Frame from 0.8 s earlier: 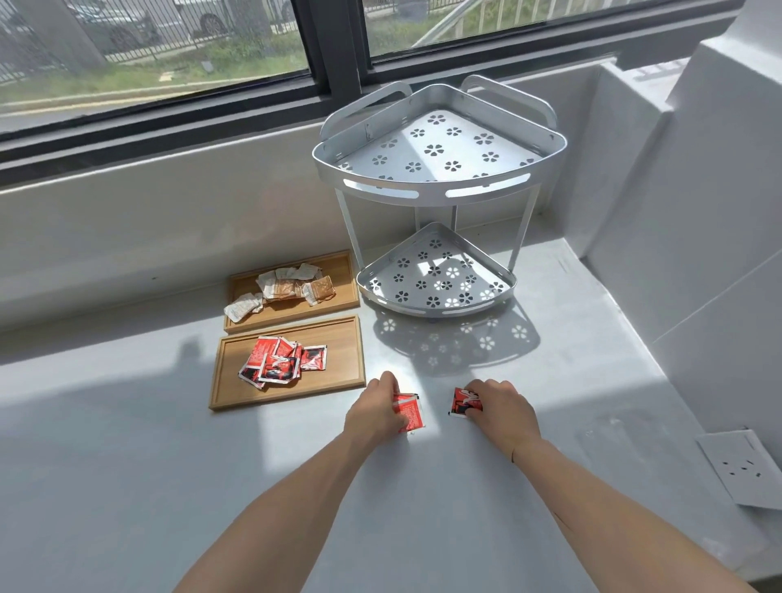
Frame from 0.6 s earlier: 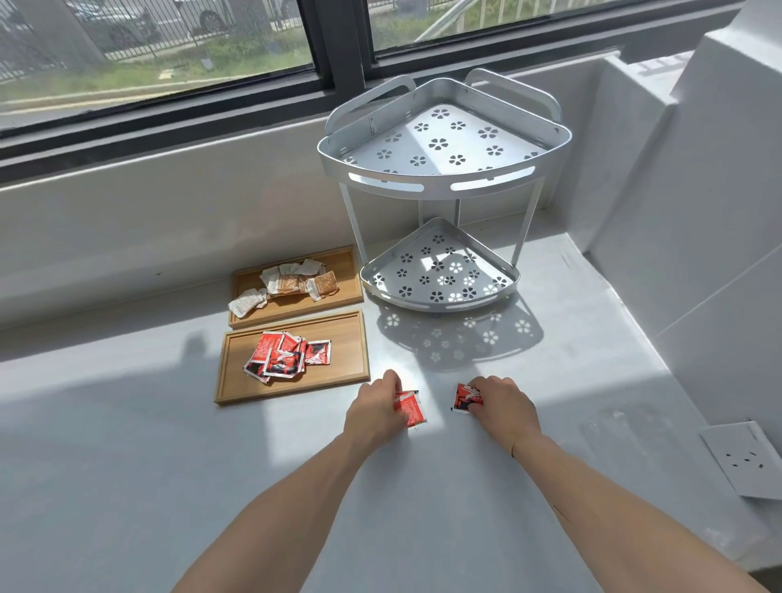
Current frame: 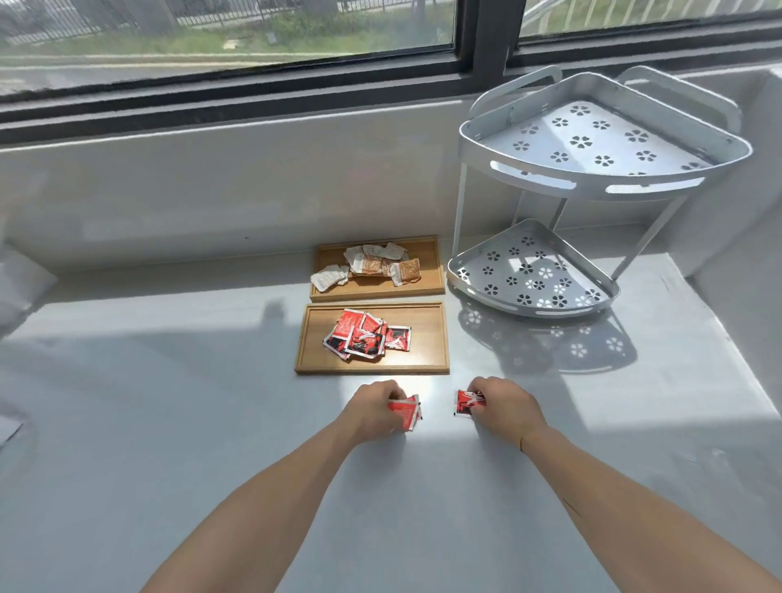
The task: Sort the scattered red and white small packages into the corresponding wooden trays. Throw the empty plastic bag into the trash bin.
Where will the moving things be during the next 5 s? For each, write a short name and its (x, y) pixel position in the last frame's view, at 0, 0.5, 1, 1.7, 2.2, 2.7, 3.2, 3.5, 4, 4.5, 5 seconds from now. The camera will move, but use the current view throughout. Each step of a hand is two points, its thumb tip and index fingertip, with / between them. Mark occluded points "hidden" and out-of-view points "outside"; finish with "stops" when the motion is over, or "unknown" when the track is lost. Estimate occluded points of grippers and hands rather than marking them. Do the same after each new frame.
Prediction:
red sachet: (404, 413) (325, 357) (325, 347) (320, 353) (320, 353) (320, 353) hidden hidden hidden hidden hidden
red and black sachet: (469, 402) (425, 354) (411, 342) (415, 341) (415, 341) (415, 341) (415, 341) (415, 341) (415, 341) hidden hidden
clear plastic zip bag: (731, 483) (731, 483) (731, 483) (731, 483) (731, 483) (731, 483) (731, 483) (731, 483) (750, 532) outside outside
clear plastic zip bag: hidden hidden hidden hidden (698, 562) (698, 562) (698, 562) (698, 562) (702, 557) outside outside
left hand: (403, 419)/(401, 406) (324, 355)/(324, 349) (323, 342)/(323, 330) (317, 349)/(320, 335) (425, 432)/(425, 415) (602, 528)/(592, 501) (683, 499)/(672, 449) (678, 493)/(658, 453) (661, 480)/(666, 474) (690, 509)/(704, 506) outside
right hand: (478, 402)/(468, 393) (433, 348)/(427, 342) (416, 331)/(415, 333) (416, 372)/(424, 360) (525, 479)/(536, 466) outside outside outside outside outside outside

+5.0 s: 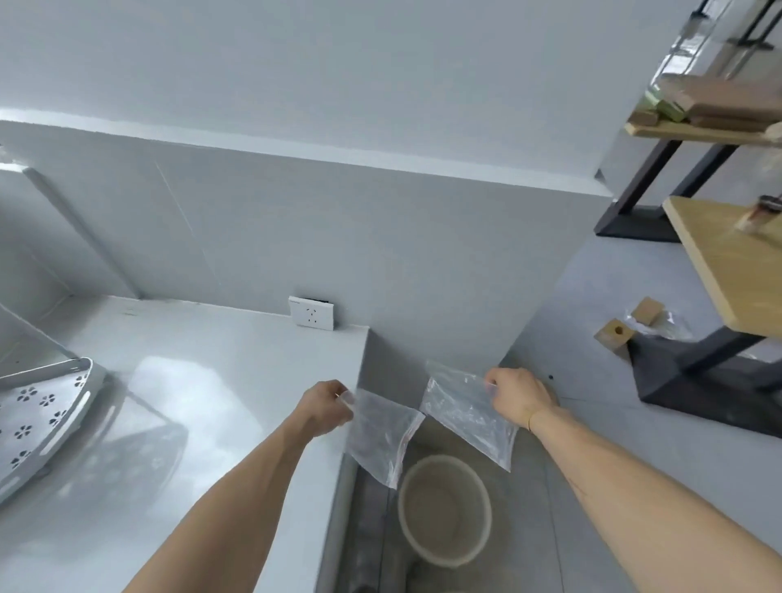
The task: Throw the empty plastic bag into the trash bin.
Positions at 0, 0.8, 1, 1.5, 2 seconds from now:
clear plastic zip bag: (470, 413) (506, 509) (482, 514) (456, 519) (455, 514)
clear plastic zip bag: (381, 434) (455, 483) (445, 497) (436, 511) (433, 507)
left hand: (349, 418)/(354, 409) (436, 483)/(433, 472) (433, 497)/(426, 484) (435, 508)/(427, 496) (435, 515)/(419, 495)
right hand: (507, 397)/(493, 397) (526, 493)/(518, 492) (496, 502)/(494, 498) (462, 504)/(463, 501) (459, 511)/(462, 506)

